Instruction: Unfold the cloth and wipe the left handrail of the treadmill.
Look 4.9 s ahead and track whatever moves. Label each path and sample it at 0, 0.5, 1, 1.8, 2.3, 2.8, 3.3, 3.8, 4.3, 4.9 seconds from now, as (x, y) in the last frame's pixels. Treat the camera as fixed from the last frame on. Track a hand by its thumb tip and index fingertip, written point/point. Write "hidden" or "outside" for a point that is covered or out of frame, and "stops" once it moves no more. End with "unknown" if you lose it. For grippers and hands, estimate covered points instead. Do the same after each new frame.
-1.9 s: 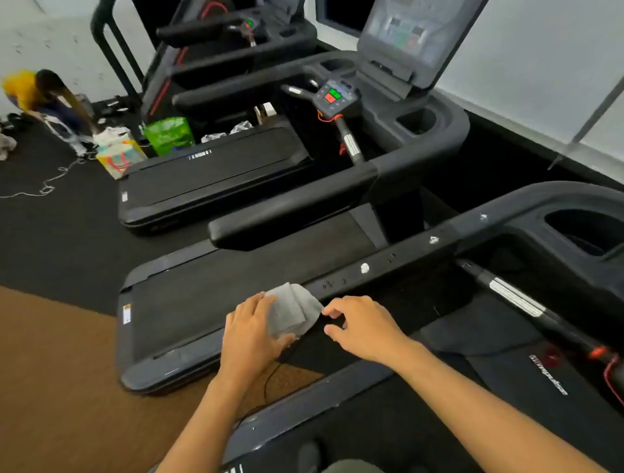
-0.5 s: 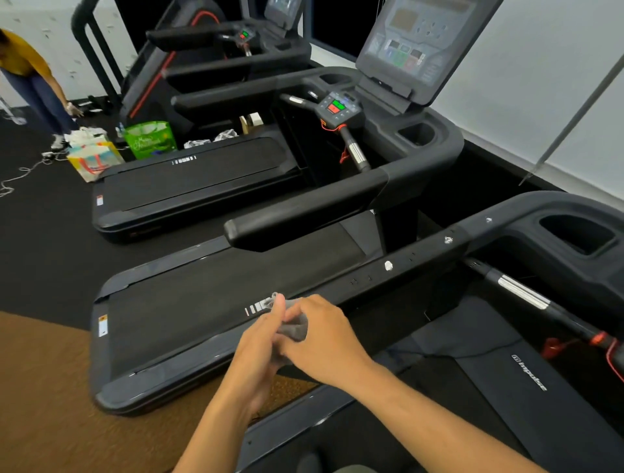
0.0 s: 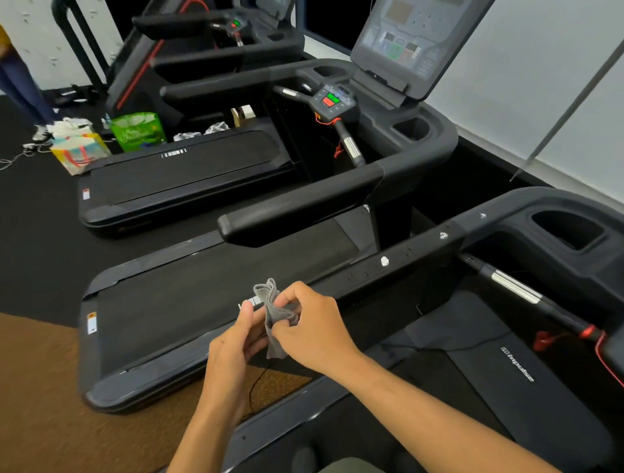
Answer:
grey cleaning cloth: (274, 315) (281, 351) (308, 286) (366, 269) (377, 254) (379, 269) (331, 278) (380, 266) (407, 258) (380, 263)
left hand: (247, 303)/(280, 303) (269, 311)/(307, 322) (322, 284)/(306, 267) (391, 258)/(367, 249) (388, 246)/(379, 263) (407, 276)/(403, 262) (313, 263)/(325, 249) (405, 246)/(381, 244) (394, 244)/(399, 248) (403, 248)/(382, 241)
right hand: (281, 324)/(278, 306) (291, 362)/(265, 350) (400, 279)/(389, 264) (452, 269)/(434, 257) (433, 276)/(415, 264) (415, 269)/(400, 252) (443, 233)/(431, 218) (463, 238)/(452, 227) (464, 226)/(456, 213) (461, 238)/(451, 226)

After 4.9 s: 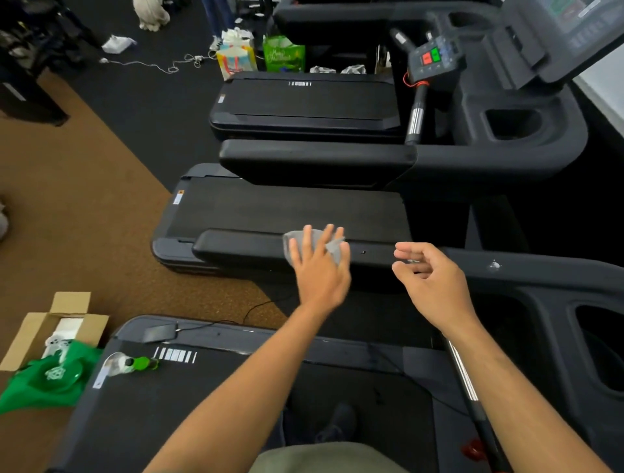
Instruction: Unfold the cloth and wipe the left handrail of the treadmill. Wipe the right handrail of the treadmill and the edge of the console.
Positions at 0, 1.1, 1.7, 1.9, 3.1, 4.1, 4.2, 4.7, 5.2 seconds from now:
grey cleaning cloth: (313, 247) (263, 273) (227, 288) (268, 274) (309, 226) (411, 256) (416, 258) (486, 261) (589, 270)
left hand: (342, 243)/(337, 228) (258, 256)/(275, 257) (216, 274)/(233, 276) (267, 260)/(280, 264) (316, 226)/(311, 224) (424, 283)/(429, 232) (432, 273)/(430, 235) (522, 275)/(505, 247) (608, 291)/(620, 253)
right hand: (398, 264)/(398, 245) (360, 269)/(353, 255) (374, 269)/(368, 255) (385, 266)/(379, 250) (445, 259)/(449, 242) (525, 281)/(541, 274) (533, 281)/(549, 274) (572, 278)/(589, 270) outside

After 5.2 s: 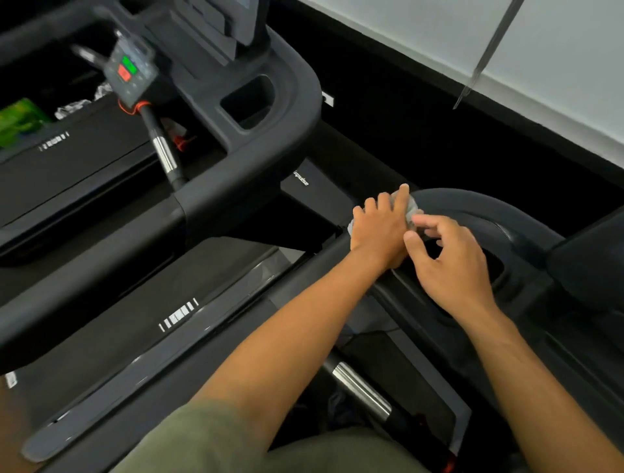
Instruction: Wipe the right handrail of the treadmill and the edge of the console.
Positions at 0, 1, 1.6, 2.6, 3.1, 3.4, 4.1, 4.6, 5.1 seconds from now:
grey cleaning cloth: (387, 215) (312, 272) (470, 197) (441, 320) (386, 273) (452, 331) (511, 259) (393, 262) (516, 236)
left hand: (409, 225)/(396, 185) (339, 263)/(318, 250) (514, 206)/(495, 183) (454, 358)/(492, 333) (389, 297)/(393, 263) (461, 374)/(478, 333) (513, 272)/(508, 247) (391, 275)/(394, 241) (516, 260)/(531, 215)
right hand: (411, 235)/(415, 217) (408, 250)/(414, 231) (494, 301)/(504, 287) (483, 321)/(471, 315) (503, 333)/(490, 329) (517, 354)/(520, 339) (510, 363)/(525, 346) (491, 335)/(507, 317) (508, 361)/(524, 341)

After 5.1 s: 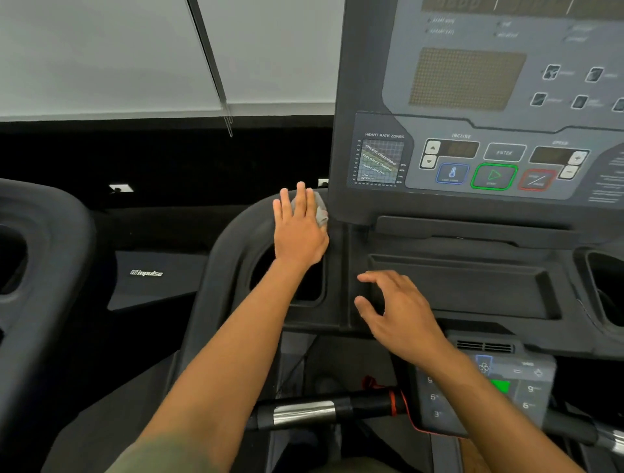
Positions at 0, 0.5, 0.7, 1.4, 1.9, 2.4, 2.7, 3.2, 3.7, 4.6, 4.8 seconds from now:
grey cleaning cloth: (311, 209) (355, 262) (337, 308) (206, 414) (227, 290) (176, 394) (182, 336) (243, 216) (315, 233) outside outside
left hand: (323, 224)/(308, 190) (360, 275)/(351, 242) (339, 328)/(338, 283) (211, 452)/(202, 386) (239, 310)/(222, 270) (161, 385)/(169, 358) (182, 322)/(179, 306) (260, 211)/(258, 201) (345, 245)/(348, 232) outside/(532, 452) outside
right hand: (360, 297)/(361, 274) (367, 291)/(363, 286) (348, 288)/(345, 284) (296, 314)/(291, 309) (297, 326)/(297, 297) (297, 317)/(298, 291) (314, 314)/(314, 295) (357, 321)/(358, 306) (391, 339)/(390, 328) outside/(540, 445) outside

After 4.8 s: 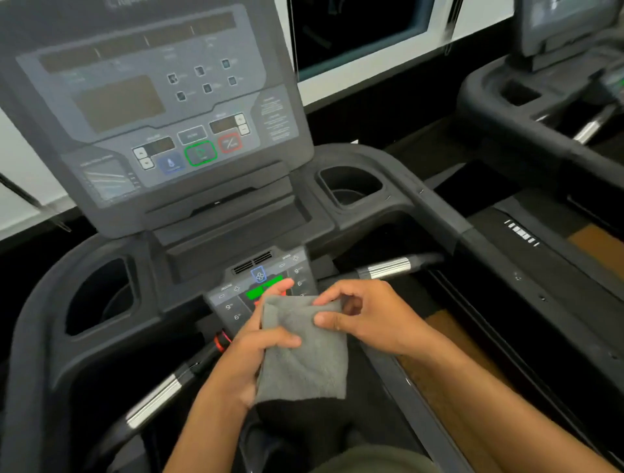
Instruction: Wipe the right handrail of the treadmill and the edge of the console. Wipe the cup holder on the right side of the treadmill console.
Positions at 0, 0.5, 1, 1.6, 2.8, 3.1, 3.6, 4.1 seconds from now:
grey cleaning cloth: (304, 349) (368, 297) (332, 242) (322, 192) (350, 160) (321, 157) (375, 156) (332, 150)
left hand: (299, 348)/(298, 286) (359, 311)/(354, 287) (335, 240)/(323, 230) (323, 191)/(323, 188) (368, 157)/(358, 159) (332, 158)/(314, 153) (388, 161)/(385, 149) (350, 149)/(334, 141)
right hand: (317, 320)/(319, 307) (370, 292)/(373, 287) (361, 232)/(361, 226) (368, 193)/(368, 183) (401, 175)/(398, 175) (400, 171)/(397, 171) (415, 169)/(412, 169) (423, 169)/(421, 171)

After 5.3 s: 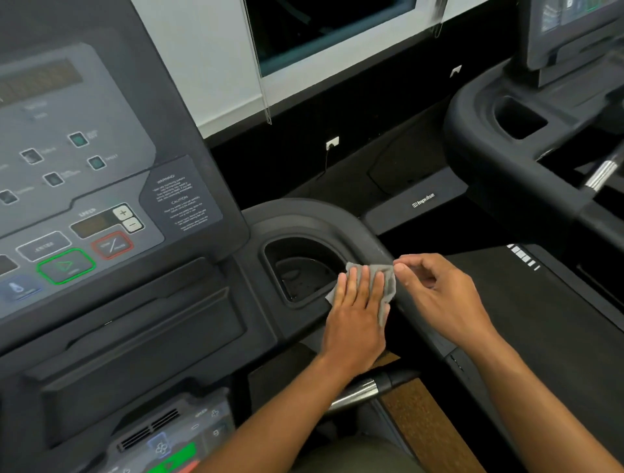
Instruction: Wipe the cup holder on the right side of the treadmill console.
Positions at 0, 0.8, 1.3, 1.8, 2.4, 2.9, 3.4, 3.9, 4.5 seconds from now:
grey cleaning cloth: (365, 288) (365, 286) (367, 245) (448, 328) (483, 373) outside outside outside outside
left hand: (384, 306)/(377, 274) (387, 292)/(373, 267) (398, 254)/(392, 249) (481, 358)/(471, 362) (523, 400)/(503, 405) outside outside outside outside
right hand: (400, 267)/(397, 263) (435, 278)/(430, 273) (547, 329)/(537, 330) (578, 435)/(568, 431) outside outside outside outside outside

